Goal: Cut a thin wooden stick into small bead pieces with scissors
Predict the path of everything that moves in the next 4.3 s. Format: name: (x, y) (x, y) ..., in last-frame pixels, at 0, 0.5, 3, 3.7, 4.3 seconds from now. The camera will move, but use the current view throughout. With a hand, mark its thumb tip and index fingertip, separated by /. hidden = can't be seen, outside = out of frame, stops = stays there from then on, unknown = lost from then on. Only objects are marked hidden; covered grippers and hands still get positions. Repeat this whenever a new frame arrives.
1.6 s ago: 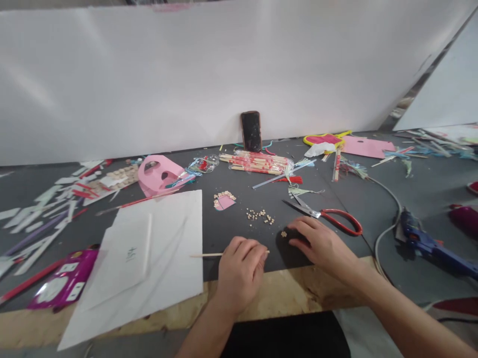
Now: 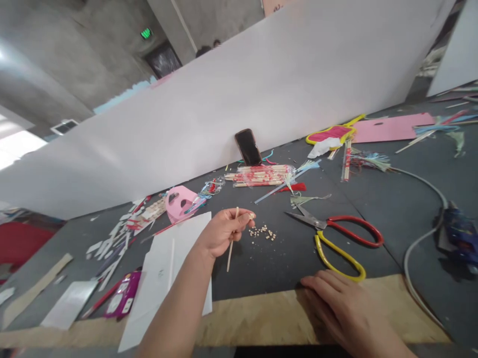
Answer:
thin wooden stick: (232, 240) (241, 223) (209, 288) (222, 295) hidden
scissors with red and yellow handles: (324, 227) (324, 227) hidden (311, 296) (283, 302)
small wooden bead cluster: (252, 215) (275, 209) (268, 217) stops
left hand: (254, 214)/(255, 219) (276, 217)/(275, 217) (243, 277)/(251, 270) (236, 277)/(245, 273) (248, 282)/(256, 285)

